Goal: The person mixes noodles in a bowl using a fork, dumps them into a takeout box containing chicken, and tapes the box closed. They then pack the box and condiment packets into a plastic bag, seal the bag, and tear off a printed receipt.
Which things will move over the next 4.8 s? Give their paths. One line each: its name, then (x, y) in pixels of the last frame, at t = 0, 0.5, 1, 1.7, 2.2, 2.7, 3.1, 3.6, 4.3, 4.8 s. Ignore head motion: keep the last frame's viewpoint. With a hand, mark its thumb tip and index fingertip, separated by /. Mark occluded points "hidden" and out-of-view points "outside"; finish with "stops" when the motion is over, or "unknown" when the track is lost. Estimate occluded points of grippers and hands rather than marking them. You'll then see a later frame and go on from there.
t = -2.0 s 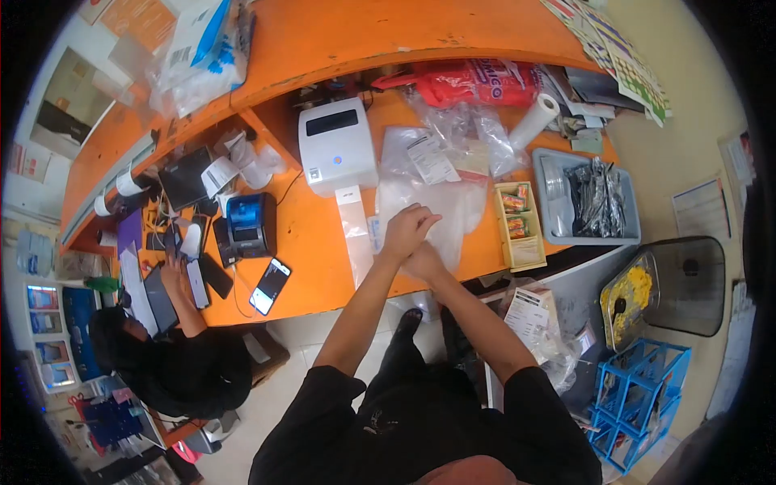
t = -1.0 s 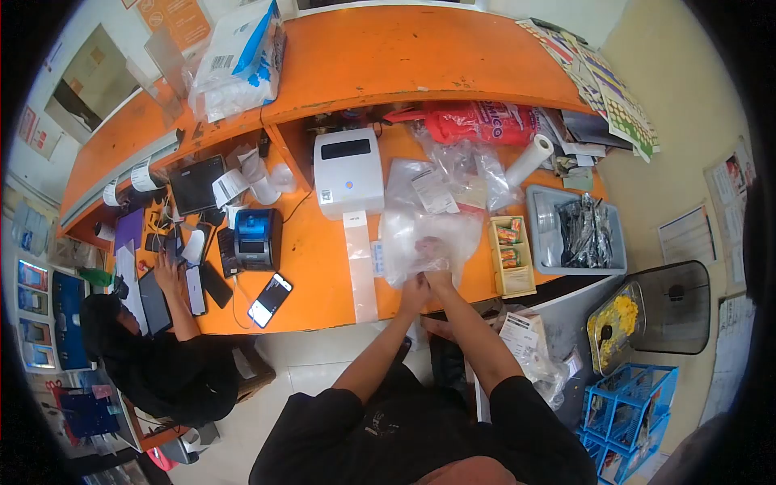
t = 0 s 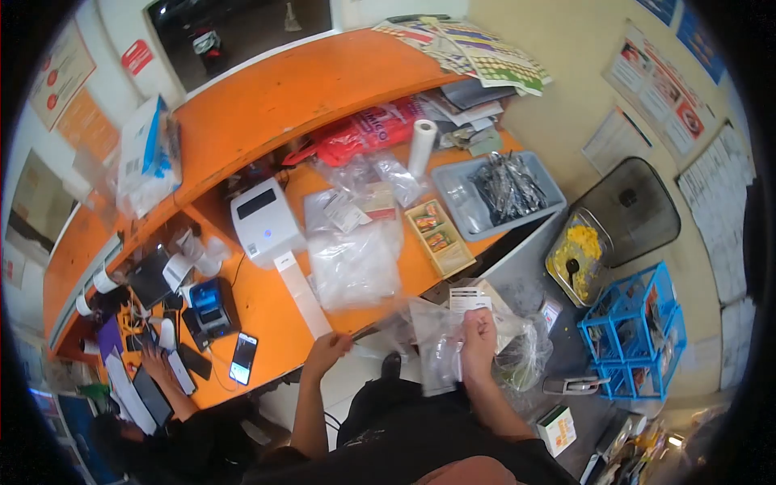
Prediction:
clear plastic carry bag: (427, 339) (422, 361) (446, 347) (436, 328) (364, 326) (435, 267) (517, 288) (611, 312) (573, 423) (566, 426)
left hand: (349, 337)/(352, 341) (427, 362)/(422, 365) (423, 335)/(423, 332) (429, 350)/(437, 352) (401, 314)/(406, 312) (396, 300)/(397, 294) (436, 292)/(434, 278) (606, 401)/(613, 379) (587, 398)/(585, 394) (581, 400)/(578, 399)
right hand: (462, 318)/(466, 321) (429, 373)/(432, 360) (482, 341)/(482, 342) (453, 324)/(450, 327) (450, 396)/(454, 394) (465, 316)/(476, 284) (516, 286)/(523, 261) (550, 334)/(550, 316) (593, 479)/(602, 479) (581, 434)/(586, 428)

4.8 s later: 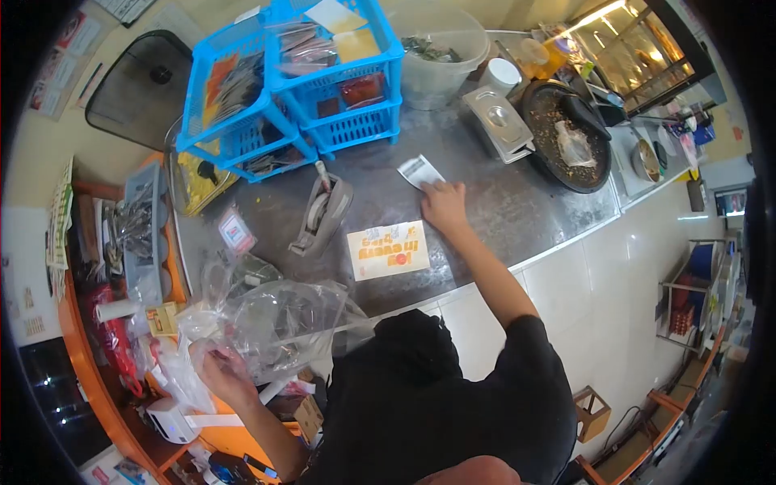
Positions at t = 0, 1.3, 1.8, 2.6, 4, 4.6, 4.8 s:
clear plastic carry bag: (289, 327) (271, 332) (196, 411) (170, 433) (161, 435) stops
white printed receipt: (420, 172) (367, 184) hidden hidden hidden hidden hidden
clear disposable plastic glove: hidden hidden (102, 363) (137, 300) (103, 302) (112, 393) (187, 409)
left hand: (203, 352)/(210, 346) (211, 364)/(213, 358) (179, 436)/(191, 433) (163, 439)/(163, 430) (148, 431)/(150, 423) (149, 434)/(147, 426) (160, 430)/(155, 421)
right hand: (428, 202)/(424, 189) (391, 194)/(384, 181) (158, 290)/(149, 296) (146, 283)/(151, 275) (92, 269)/(93, 260) (133, 386)/(133, 387) (198, 425)/(195, 424)

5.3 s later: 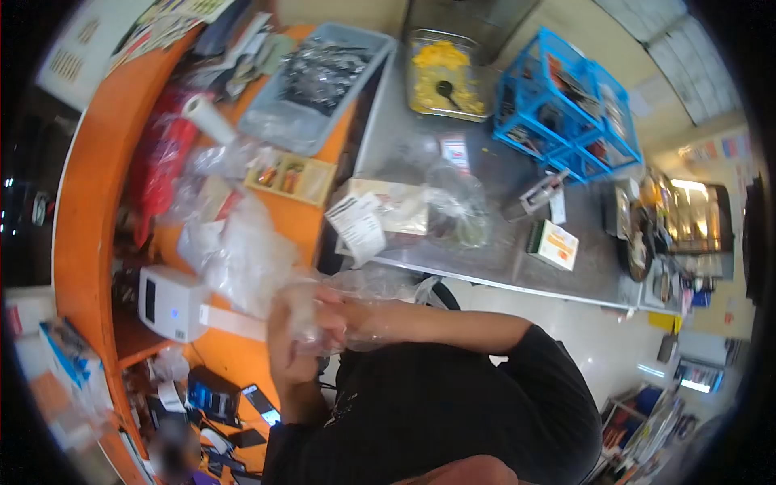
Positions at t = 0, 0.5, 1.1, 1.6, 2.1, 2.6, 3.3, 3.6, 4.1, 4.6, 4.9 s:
clear plastic carry bag: (358, 309) (583, 287) (595, 277) (579, 280) (582, 281) (564, 258) (588, 260) (602, 258) (595, 258) (576, 242) (574, 254)
white, orange and green takeout box: (554, 245) (550, 242) (629, 241) (549, 285) (509, 278) (545, 254) (607, 262) (607, 262) (555, 258) (539, 253) (539, 253)
left hand: (304, 329)/(330, 314) (565, 296)/(563, 296) (582, 267)/(580, 255) (579, 284)/(579, 271) (615, 308)/(618, 305) (578, 270)/(579, 272) (577, 258)/(575, 245) (588, 266)/(586, 248) (553, 257)/(550, 242) (319, 171)/(318, 165) (324, 155)/(320, 144)
right hand: (339, 330)/(323, 319) (560, 266)/(565, 228) (623, 277)/(626, 233) (547, 298)/(558, 256) (519, 286)/(518, 258) (542, 276)/(545, 243) (612, 277)/(613, 273) (629, 263)/(626, 261) (633, 238)/(628, 230) (623, 219)/(620, 219) (630, 240)/(631, 230)

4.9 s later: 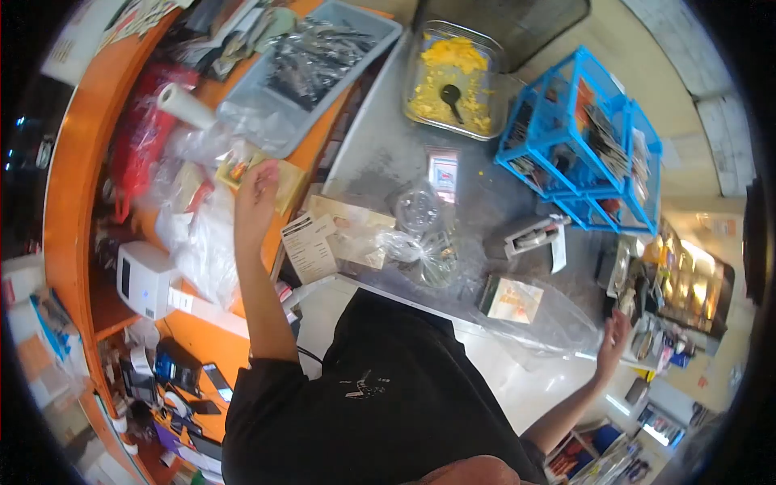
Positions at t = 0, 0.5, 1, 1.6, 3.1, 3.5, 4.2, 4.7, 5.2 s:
clear plastic carry bag: (546, 318) (540, 323) (530, 324) (532, 323) (552, 349) (548, 338) (569, 336) stops
thin wooden toothpick: hidden hidden hidden hidden hidden (579, 282) (603, 298) stops
left hand: (274, 178)/(274, 163) (438, 335)/(463, 317) (274, 177)/(270, 171) (270, 170)/(268, 169) (580, 343)/(581, 336) (555, 363)/(575, 337) (549, 338)/(546, 332) (541, 324)/(536, 315) (572, 375)/(592, 323)
right hand: (611, 322)/(617, 312) (600, 334)/(599, 323) (598, 320)/(595, 312) (594, 332)/(591, 323) (596, 333)/(595, 332) (584, 291)/(583, 284) (595, 343)/(595, 341) (598, 347)/(598, 344) (581, 343)/(579, 337)

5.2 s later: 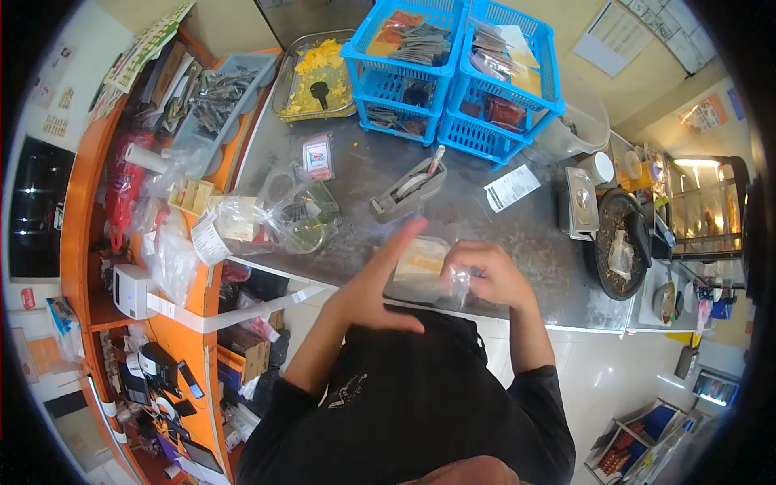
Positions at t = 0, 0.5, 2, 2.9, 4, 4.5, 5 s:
clear plastic carry bag: (427, 272) (432, 265) (423, 291) (437, 288) (435, 244) (424, 251) (418, 254)
left hand: (423, 324)/(423, 234) (448, 270)/(454, 250) (440, 284)/(452, 269) (450, 266)/(450, 235) (440, 269)/(445, 259) (432, 266)/(437, 265) (432, 263)/(435, 264)
right hand: (460, 282)/(451, 274) (440, 293)/(448, 247) (482, 225)/(482, 214) (444, 270)/(451, 262) (443, 274)/(444, 270) (425, 291)/(425, 283) (431, 294)/(429, 286)

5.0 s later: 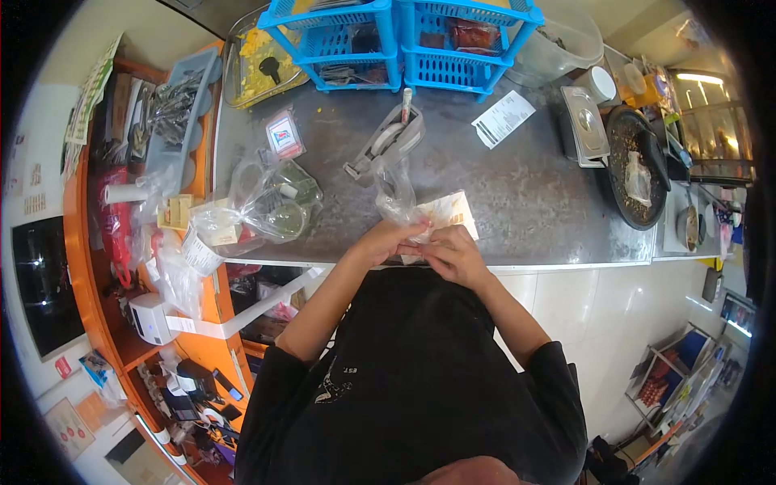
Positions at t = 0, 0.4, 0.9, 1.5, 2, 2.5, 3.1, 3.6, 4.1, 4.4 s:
right hand: (430, 258)/(424, 251) (433, 243)/(433, 239) (432, 243)/(433, 239) (438, 239)/(440, 238) (435, 250)/(442, 247) (673, 208)/(673, 216) (693, 277)/(694, 276) (572, 324)/(578, 305) (430, 245)/(428, 238) (432, 235)/(442, 229)

